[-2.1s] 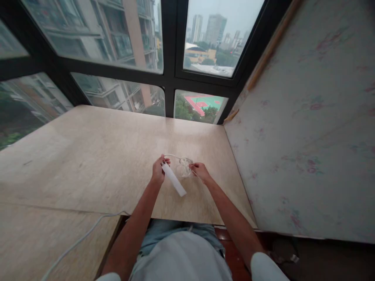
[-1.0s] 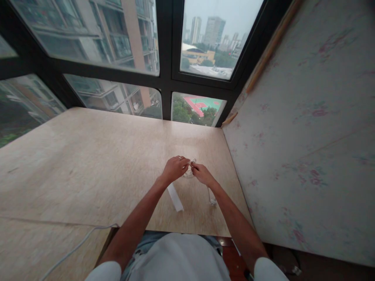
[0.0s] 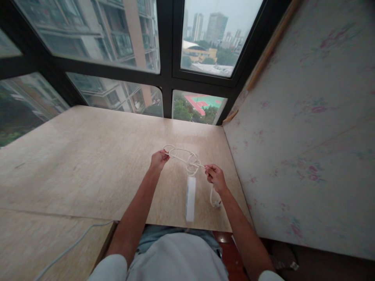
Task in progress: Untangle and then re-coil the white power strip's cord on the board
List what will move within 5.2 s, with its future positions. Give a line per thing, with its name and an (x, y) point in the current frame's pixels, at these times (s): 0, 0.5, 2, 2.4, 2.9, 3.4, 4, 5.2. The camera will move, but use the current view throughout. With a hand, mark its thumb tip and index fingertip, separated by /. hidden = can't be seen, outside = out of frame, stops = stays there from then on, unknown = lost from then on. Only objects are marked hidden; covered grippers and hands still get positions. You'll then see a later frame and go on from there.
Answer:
white power strip with cord: (191, 199) (195, 188) (192, 201) (192, 200) (191, 199) (192, 199) (194, 199) (195, 201)
left hand: (168, 151)/(166, 152) (159, 154)/(157, 154) (141, 164)/(143, 166) (147, 171)/(143, 174) (147, 181)/(144, 176) (154, 173)/(154, 166) (163, 164)/(162, 161) (168, 163)/(168, 163)
right hand: (205, 167)/(205, 168) (209, 164)/(210, 165) (213, 180)/(213, 176) (206, 177)/(209, 180) (201, 156)/(210, 154) (184, 148)/(184, 142) (180, 166)/(171, 168) (171, 172)/(168, 166)

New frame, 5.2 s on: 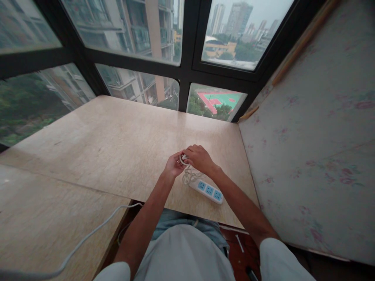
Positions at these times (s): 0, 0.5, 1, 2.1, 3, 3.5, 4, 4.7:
white power strip with cord: (207, 190) (207, 191) (205, 178) (209, 177) (170, 176) (159, 171) (145, 169) (145, 162)
left hand: (183, 153)/(183, 152) (182, 153)/(182, 153) (181, 144)/(180, 145) (198, 167)/(189, 161) (175, 154)/(175, 151) (170, 150)/(171, 144) (157, 148)/(153, 145) (150, 163)/(146, 156)
right hand: (186, 161)/(183, 155) (195, 153)/(196, 147) (239, 157)/(243, 152) (205, 163)/(206, 160) (220, 162)/(220, 166) (215, 163)/(215, 167) (194, 172)/(192, 172) (158, 177)/(161, 178)

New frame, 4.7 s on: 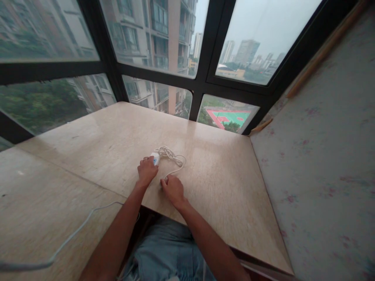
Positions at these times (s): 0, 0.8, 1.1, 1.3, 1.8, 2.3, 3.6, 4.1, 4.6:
white power strip with cord: (152, 162) (135, 168) stops
left hand: (157, 165)/(153, 158) (180, 174)/(181, 167) (206, 189)/(209, 187) (207, 190)/(211, 189) (207, 191)/(210, 191) (206, 191)/(210, 191) (206, 191)/(209, 190) (206, 192)/(209, 192) (177, 169)/(178, 167)
right hand: (163, 180)/(166, 182) (198, 182)/(194, 183) (239, 191)/(232, 194) (239, 190)/(237, 200) (240, 191)/(240, 206) (236, 191)/(239, 205) (236, 191)/(236, 203) stops

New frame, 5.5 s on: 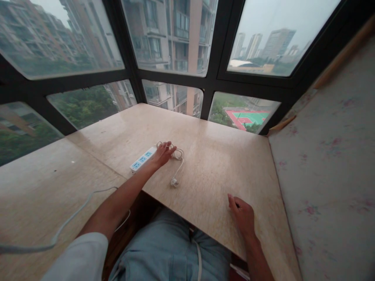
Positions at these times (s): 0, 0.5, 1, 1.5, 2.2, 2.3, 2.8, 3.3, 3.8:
white power strip with cord: (144, 159) (147, 156) (155, 162) (168, 168) (165, 168) (166, 169) (168, 168) stops
left hand: (171, 155)/(177, 149) (172, 156)/(175, 154) (191, 169)/(195, 166) (207, 182)/(219, 177) (205, 205)/(215, 194) (205, 206)/(215, 196) (209, 197)/(213, 192) (218, 189)/(214, 192) (215, 189)/(217, 191)
right hand: (230, 196)/(230, 208) (232, 197)/(231, 209) (231, 196)/(231, 209) (237, 200)/(237, 197) (239, 217)/(239, 214) (243, 217)/(247, 212) (246, 220)/(255, 215) (225, 212)/(219, 210) (221, 195)/(216, 197)

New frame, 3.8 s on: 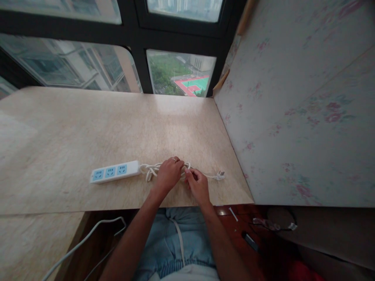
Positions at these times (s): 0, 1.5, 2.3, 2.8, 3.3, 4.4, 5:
white power strip with cord: (115, 172) (111, 173) (109, 175) (108, 177) (108, 177) (105, 176) (102, 177)
left hand: (181, 166)/(183, 166) (180, 163)/(182, 162) (155, 154)/(155, 151) (152, 158)/(147, 158) (145, 153)/(143, 153) (156, 166)/(149, 151) (144, 170)/(148, 170)
right hand: (187, 170)/(184, 173) (188, 170)/(186, 176) (188, 169)/(185, 175) (190, 167)/(186, 173) (188, 167)/(185, 174) (188, 170)/(186, 165) (183, 176)/(190, 160)

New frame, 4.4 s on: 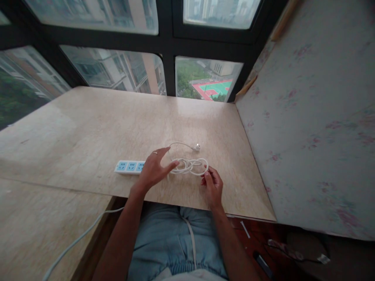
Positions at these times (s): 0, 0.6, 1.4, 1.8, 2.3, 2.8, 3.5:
left hand: (177, 164)/(172, 149) (165, 166)/(169, 167) (170, 161)/(172, 164) (174, 155)/(173, 160) (172, 162)/(174, 164) stops
right hand: (206, 173)/(204, 168) (201, 178)/(210, 163) (178, 178)/(178, 175) (192, 170)/(190, 176) (206, 176)/(199, 163) (218, 175)/(210, 177) (223, 172)/(220, 171)

